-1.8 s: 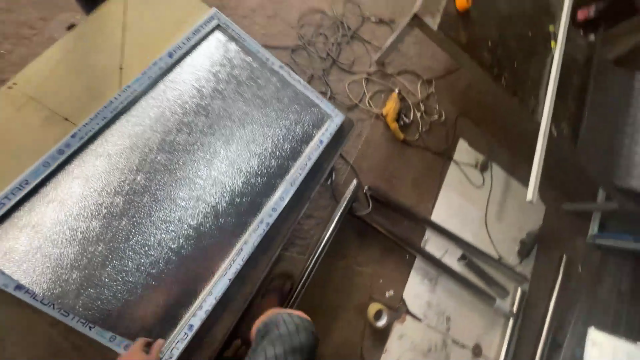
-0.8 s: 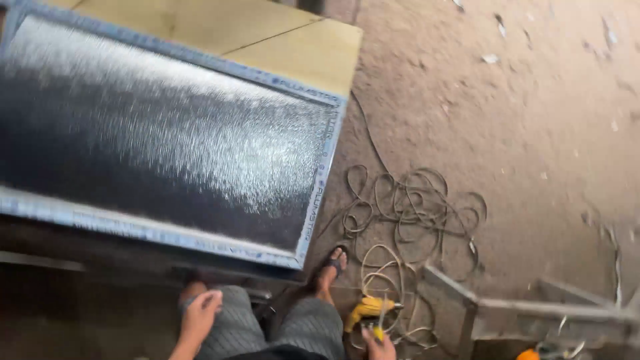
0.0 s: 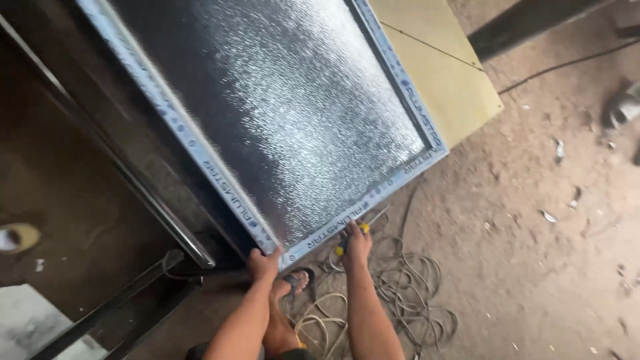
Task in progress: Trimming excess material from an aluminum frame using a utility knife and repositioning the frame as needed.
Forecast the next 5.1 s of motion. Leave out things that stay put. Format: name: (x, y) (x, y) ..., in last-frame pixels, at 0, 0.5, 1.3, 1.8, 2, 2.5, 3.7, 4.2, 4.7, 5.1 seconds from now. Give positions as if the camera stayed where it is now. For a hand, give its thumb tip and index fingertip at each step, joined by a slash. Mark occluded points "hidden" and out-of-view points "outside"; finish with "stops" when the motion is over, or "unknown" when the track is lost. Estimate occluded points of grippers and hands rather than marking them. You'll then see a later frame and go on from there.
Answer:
aluminum frame with blue printed film: (275, 95) (290, 120) (310, 128) (311, 125) (306, 113) (286, 91) (251, 92) (285, 105) stops
textured silver metal sheet: (275, 100) (289, 124) (312, 134) (314, 132) (307, 117) (288, 96) (252, 92) (292, 103) stops
yellow and black screwdriver: (364, 229) (363, 232) (361, 235) (370, 225) (374, 221) (383, 207) (439, 192) (440, 88) stops
left hand: (280, 247)/(265, 252) (276, 270)/(275, 258) (268, 253)/(270, 239) (267, 243)/(264, 234) (276, 227)/(271, 236) (281, 240)/(274, 256) (285, 267)/(280, 260) (380, 213)/(377, 209) (410, 153)/(407, 137) (414, 127)/(418, 112)
right hand: (351, 220)/(353, 218) (382, 207)/(368, 200) (384, 207)/(369, 190) (380, 206)/(369, 193) (380, 202)/(371, 198) (370, 200)/(369, 214) (431, 201)/(435, 195) (442, 95)/(448, 87) (426, 137)/(428, 121) (431, 138)/(435, 122)

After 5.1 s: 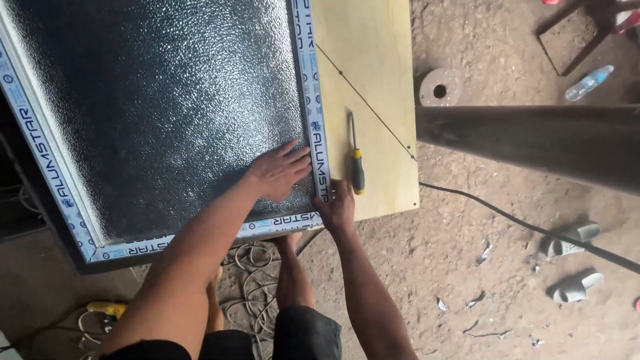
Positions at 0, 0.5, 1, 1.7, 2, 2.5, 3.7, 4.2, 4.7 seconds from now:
aluminum frame with blue printed film: (165, 95) (165, 93) (166, 111) (160, 117) (173, 113) (174, 114) (173, 126) (200, 113) (135, 112)
textured silver metal sheet: (165, 100) (165, 98) (165, 116) (160, 122) (174, 118) (175, 119) (175, 135) (199, 123) (119, 128)
left hand: (291, 182)/(309, 166) (272, 201)/(276, 182) (291, 239)/(290, 211) (304, 239)/(306, 202) (303, 222)/(323, 193) (315, 208)/(316, 194) (157, 237)/(157, 242) (180, 251)/(176, 240) (99, 282)/(103, 255)
right hand: (312, 199)/(330, 184) (320, 204)/(314, 193) (330, 198)/(314, 193) (324, 189)/(304, 188) (341, 163)/(315, 170) (326, 178)/(321, 191) (286, 198)/(301, 209) (295, 193)/(311, 213) (277, 200)/(282, 230)

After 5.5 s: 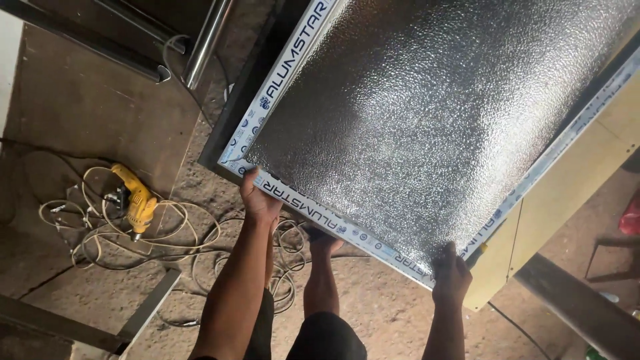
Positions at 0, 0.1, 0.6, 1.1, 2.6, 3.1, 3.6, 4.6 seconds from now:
aluminum frame with blue printed film: (425, 105) (432, 103) (404, 123) (397, 128) (435, 62) stops
textured silver metal sheet: (425, 110) (431, 108) (396, 130) (387, 139) hidden (445, 65) (414, 119) (402, 126)
left hand: (259, 170)/(266, 162) (266, 177)/(272, 174) (306, 209)/(316, 198) (295, 209)/(310, 192) unknown

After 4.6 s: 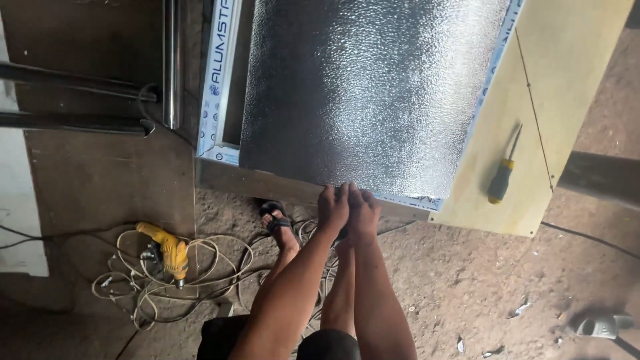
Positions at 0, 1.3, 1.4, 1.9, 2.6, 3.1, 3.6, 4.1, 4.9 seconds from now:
textured silver metal sheet: (365, 75) (374, 10) (372, 11) (369, 16) (356, 69) (347, 70) (355, 69) (393, 26) (374, 15)
left hand: (345, 183)/(343, 197) (261, 169)/(264, 178) (260, 168)/(263, 179) (254, 167)/(261, 173) (249, 165)/(247, 176) (254, 175)/(259, 182) (401, 199)/(394, 204) (420, 200)/(409, 221) (411, 161)/(409, 161)
right hand: (352, 185)/(350, 193) (264, 170)/(269, 194) (264, 169)/(265, 192) (254, 169)/(258, 191) (253, 164)/(253, 174) (362, 215)/(365, 216) (413, 196)/(408, 205) (425, 204)/(426, 223) (398, 165)/(395, 171)

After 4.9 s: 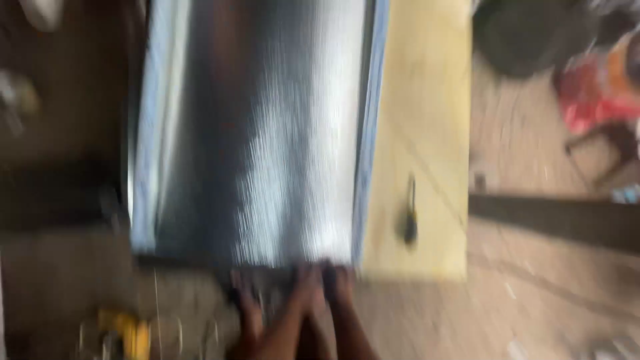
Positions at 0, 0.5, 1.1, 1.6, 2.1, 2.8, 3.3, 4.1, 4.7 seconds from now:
textured silver metal sheet: (265, 120) (256, 128) (259, 103) (244, 88) (246, 94) (249, 83) (258, 81) (257, 71) (266, 72)
left hand: (319, 231)/(319, 231) (323, 282)/(322, 283) (161, 196)/(157, 206) (141, 185)/(131, 202) (140, 183)/(127, 194) (162, 162)/(152, 175) (186, 65)/(166, 68) (193, 15)/(160, 47) (186, 39)/(145, 28)
right hand: (319, 235)/(317, 241) (339, 276)/(339, 270) (332, 186)/(342, 204) (324, 180)/(326, 199) (331, 176)/(334, 202) (330, 179)/(333, 205) (328, 140)/(348, 169) (327, 17)/(352, 53) (332, 34)/(355, 57)

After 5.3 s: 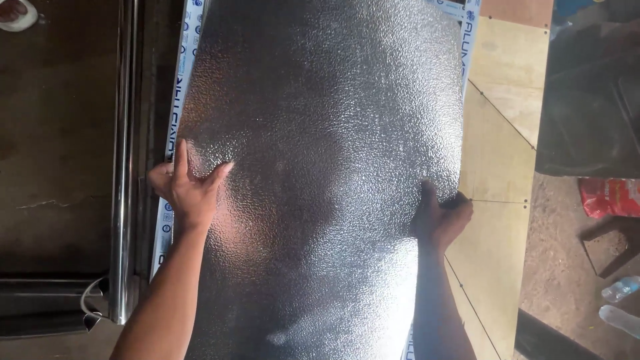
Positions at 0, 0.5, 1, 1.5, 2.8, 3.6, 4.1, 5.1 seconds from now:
textured silver metal sheet: (320, 180) (320, 185) (300, 181) (305, 179) (310, 184) (279, 255) stops
left hand: (227, 166)/(185, 144) (232, 157)/(199, 141) (232, 161)/(201, 139) (228, 164)/(196, 141) (241, 158)/(199, 141) (323, 312)/(327, 273) (324, 307)/(326, 269) outside/(294, 356)
right hand: (425, 183)/(448, 197) (410, 173)/(433, 187) (417, 173)/(431, 203) (434, 177)/(458, 197) (402, 176)/(430, 185) (400, 229)/(421, 220) outside outside

